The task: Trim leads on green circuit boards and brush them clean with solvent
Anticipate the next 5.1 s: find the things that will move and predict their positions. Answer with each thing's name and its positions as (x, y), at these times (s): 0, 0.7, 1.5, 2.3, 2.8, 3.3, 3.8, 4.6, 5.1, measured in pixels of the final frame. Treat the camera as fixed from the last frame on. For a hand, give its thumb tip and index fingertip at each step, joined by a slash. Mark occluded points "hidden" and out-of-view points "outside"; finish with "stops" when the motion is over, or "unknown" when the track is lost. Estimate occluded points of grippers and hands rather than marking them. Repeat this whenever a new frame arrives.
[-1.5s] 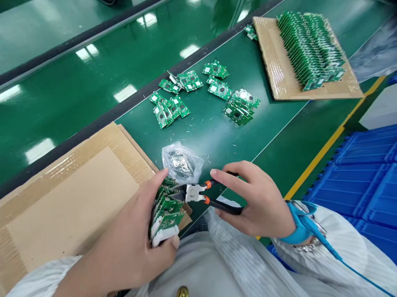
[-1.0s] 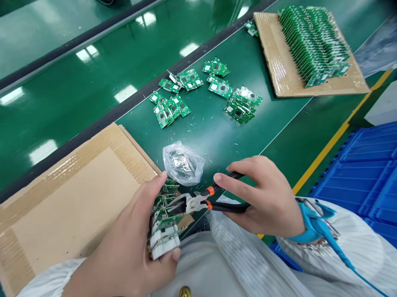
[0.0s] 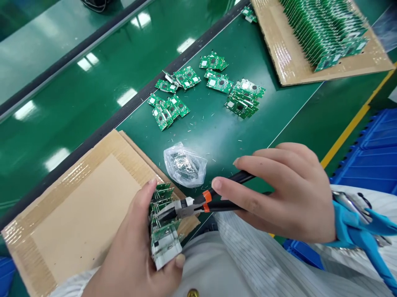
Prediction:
black and orange side cutters: (207, 201) (203, 199) (219, 185) (219, 196) (217, 193) (213, 189) (210, 186) stops
stack of green circuit boards: (164, 227) (171, 221) (173, 220) (171, 226) (173, 223) (171, 220) (172, 218) (175, 218) (178, 218)
left hand: (180, 239)/(157, 178) (184, 229)/(159, 177) (185, 230)/(167, 175) (185, 237)/(158, 178) (181, 238)/(161, 177) (186, 230)/(158, 175) (180, 231)/(159, 173) (178, 232)/(165, 173) (182, 231)/(168, 172)
right hand: (225, 188)/(207, 181) (224, 191)/(207, 179) (234, 185)/(223, 166) (234, 187)/(226, 174) (235, 184)/(224, 173) (230, 180)/(223, 173) (227, 181)/(217, 171) (226, 177)/(211, 167) (229, 180)/(211, 167)

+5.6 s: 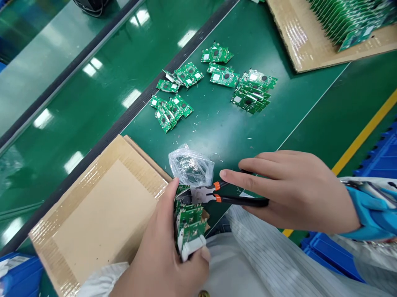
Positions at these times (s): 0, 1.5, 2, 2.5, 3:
black and orange side cutters: (218, 192) (230, 201) (228, 198) (220, 193) (213, 188)
stack of green circuit boards: (190, 222) (184, 246) (186, 249) (184, 240) (183, 230)
left hand: (199, 232)/(176, 179) (214, 270)/(173, 185) (196, 257)/(167, 192) unknown
right hand: (238, 189)/(220, 175) (249, 190)/(233, 178) (247, 187)/(234, 173) (241, 186)/(226, 173) (234, 182)/(222, 170)

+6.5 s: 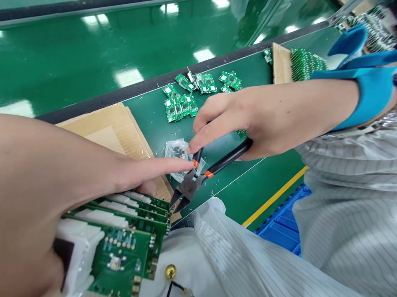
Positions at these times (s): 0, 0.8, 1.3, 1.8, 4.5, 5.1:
black and orange side cutters: (203, 169) (199, 163) (198, 164) (195, 158) hidden (223, 153)
stack of green circuit boards: hidden hidden hidden (154, 195) hidden outside
right hand: (225, 157)/(189, 154) (226, 130)/(187, 147) (214, 132)/(185, 147) (215, 134)/(188, 142) unknown

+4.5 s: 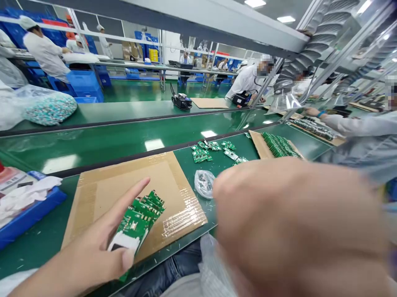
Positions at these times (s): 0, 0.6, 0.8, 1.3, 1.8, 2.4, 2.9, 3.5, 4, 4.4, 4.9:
stack of green circuit boards: (136, 224) (92, 225) (78, 226) (48, 242) (37, 252) (40, 253) (42, 249) (45, 255) (48, 255) (53, 255) (59, 255)
small green circuit board: hidden hidden hidden outside (64, 196) (65, 197) (40, 188) stops
small green circuit board: hidden hidden hidden hidden hidden hidden hidden hidden (95, 184) (103, 183) (100, 182)
left hand: (136, 247)/(139, 185) (99, 229)/(75, 201) (92, 228)/(66, 203) (49, 226)/(63, 215) (36, 237)/(50, 229) (35, 237)/(49, 229) (38, 231)/(51, 223) (33, 235)/(67, 228) (38, 237)/(62, 223) (44, 237)/(66, 224) (50, 236)/(72, 225)
right hand: (207, 239)/(210, 254) (68, 246)/(82, 215) (53, 239)/(65, 223) (47, 225)/(42, 221) (88, 182)/(77, 178) (92, 192)/(84, 195) (74, 202)/(48, 201) (51, 239)/(43, 247) (97, 179)/(103, 180) (100, 180)/(107, 178) (97, 179)/(104, 177)

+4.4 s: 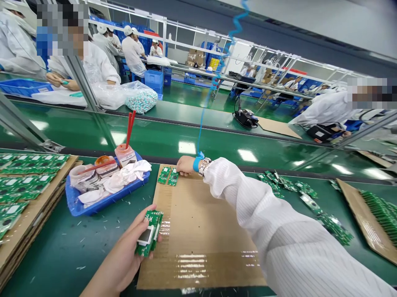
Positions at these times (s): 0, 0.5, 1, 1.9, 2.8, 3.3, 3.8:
stack of green circuit boards: (150, 233) (152, 234) (151, 237) (156, 234) (156, 234) (156, 236) (161, 234)
left hand: (151, 214)/(153, 205) (154, 216)/(154, 207) (154, 220)/(152, 208) (155, 209)/(165, 213) (143, 207)/(163, 206) (147, 211)/(163, 208) (151, 207)/(169, 205)
right hand: (173, 173)/(175, 172) (171, 171)/(173, 170) (159, 187)/(164, 166) (162, 233)/(150, 219) (180, 170)/(179, 171) (177, 166)/(178, 164) (170, 223)/(161, 207)

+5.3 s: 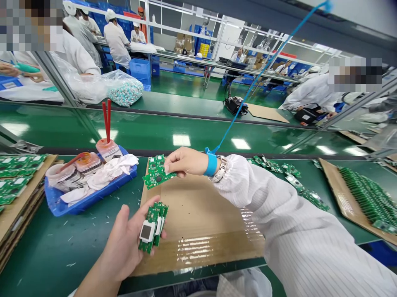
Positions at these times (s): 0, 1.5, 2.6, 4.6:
stack of green circuit boards: (153, 226) (153, 224) (161, 231) hidden
small green circuit board: (158, 177) (174, 166) (179, 164) hidden
left hand: (134, 200)/(158, 198) (136, 198)/(158, 196) (152, 200)/(162, 190) unknown
right hand: (165, 171)/(168, 173) (173, 162)/(170, 161) (165, 234)/(157, 215) outside/(306, 261)

